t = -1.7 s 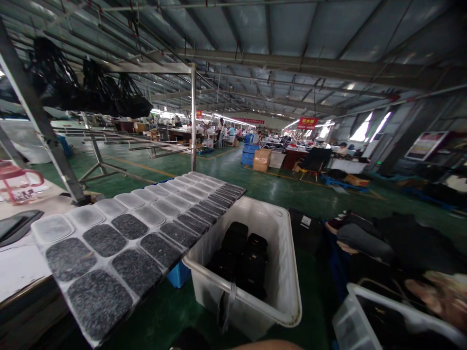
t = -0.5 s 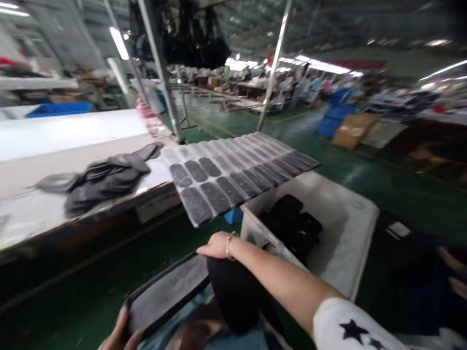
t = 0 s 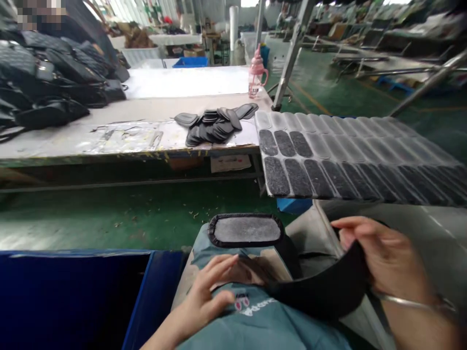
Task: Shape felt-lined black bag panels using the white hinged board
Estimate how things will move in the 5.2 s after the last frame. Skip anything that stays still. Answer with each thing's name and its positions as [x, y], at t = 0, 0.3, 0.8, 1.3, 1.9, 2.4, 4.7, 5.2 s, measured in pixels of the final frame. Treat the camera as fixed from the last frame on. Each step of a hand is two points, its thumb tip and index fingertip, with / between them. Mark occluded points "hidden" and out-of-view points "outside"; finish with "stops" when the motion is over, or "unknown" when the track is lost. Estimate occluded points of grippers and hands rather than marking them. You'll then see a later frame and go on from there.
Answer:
black oval base panel: [275, 273] [258, 280] [245, 246] [246, 229] stops
left hand: [230, 296]/[232, 257] [233, 289]/[240, 269] [214, 250]/[211, 250] [216, 228]/[209, 231] [211, 227]/[210, 235] [212, 227]/[210, 237] [213, 228]/[206, 239] [211, 235]/[208, 232]

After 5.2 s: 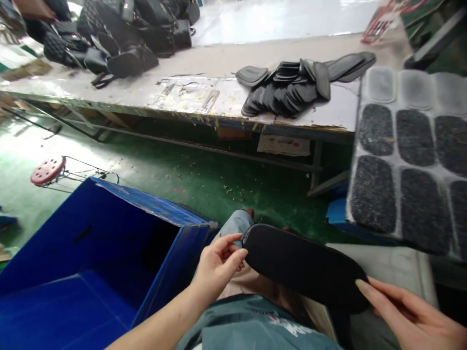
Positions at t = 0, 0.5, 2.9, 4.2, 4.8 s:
black oval base panel: [305, 266] [301, 266] [293, 260] stops
left hand: [247, 248]/[242, 235] [250, 247]/[248, 242] [252, 242]/[235, 236] [254, 240]/[244, 243] [252, 239]/[268, 230]

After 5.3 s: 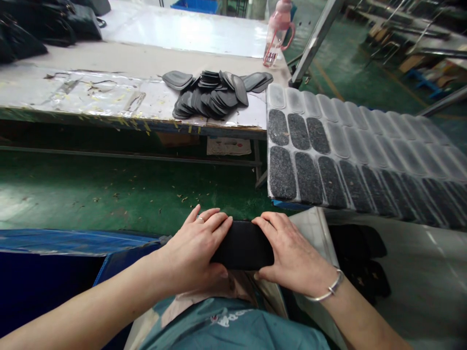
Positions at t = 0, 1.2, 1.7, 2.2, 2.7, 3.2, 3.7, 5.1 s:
left hand: [223, 265]/[236, 222] [224, 264]/[236, 225] [225, 262]/[237, 219] [225, 264]/[237, 222] [226, 263]/[237, 222] [226, 257]/[236, 222] [222, 257]/[238, 221] [187, 246]/[189, 236]
right hand: [261, 268]/[252, 225] [255, 266]/[253, 224] [258, 266]/[253, 224] [256, 266]/[252, 225] [255, 266]/[253, 223] [280, 275]/[282, 223] [277, 264]/[279, 233] [284, 254]/[280, 248]

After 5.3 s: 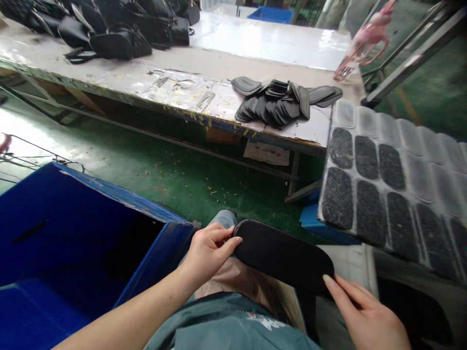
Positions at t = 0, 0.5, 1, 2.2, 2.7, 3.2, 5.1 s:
black oval base panel: [283, 257] [277, 253] [277, 252] [270, 245] [276, 249] [282, 253] outside
black leather bag: [359, 296] [359, 296] [359, 296] [359, 296] hidden hidden outside
right hand: [332, 283]/[325, 275] [327, 278]/[322, 270] [326, 274]/[325, 270] [229, 283]/[238, 241] unknown

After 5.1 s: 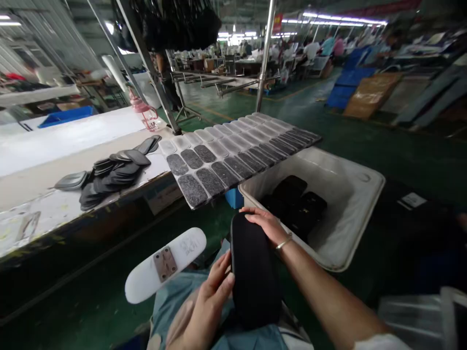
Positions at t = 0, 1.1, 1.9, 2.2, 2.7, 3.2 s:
black oval base panel: [255, 269] [239, 274] [234, 289] [238, 291] [245, 276] [247, 267]
left hand: [231, 273]/[231, 253] [217, 267]/[218, 254] [211, 243]/[215, 226] [218, 238]/[229, 230] [219, 224]/[224, 222] [221, 223]/[225, 222]
right hand: [246, 218]/[241, 211] [247, 253]/[249, 233] [241, 252]/[240, 228] [241, 249]/[235, 229] [265, 299]/[262, 262] [273, 288]/[267, 266]

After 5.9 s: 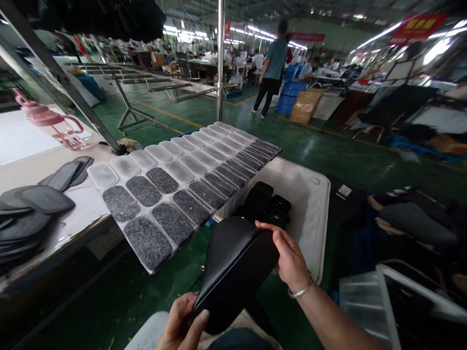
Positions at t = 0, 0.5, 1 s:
black oval base panel: [241, 284] [290, 216] [345, 198]
black leather bag: [230, 255] [266, 186] [326, 173]
right hand: [277, 232]/[262, 224] [318, 188]/[311, 177] [393, 163]/[371, 159]

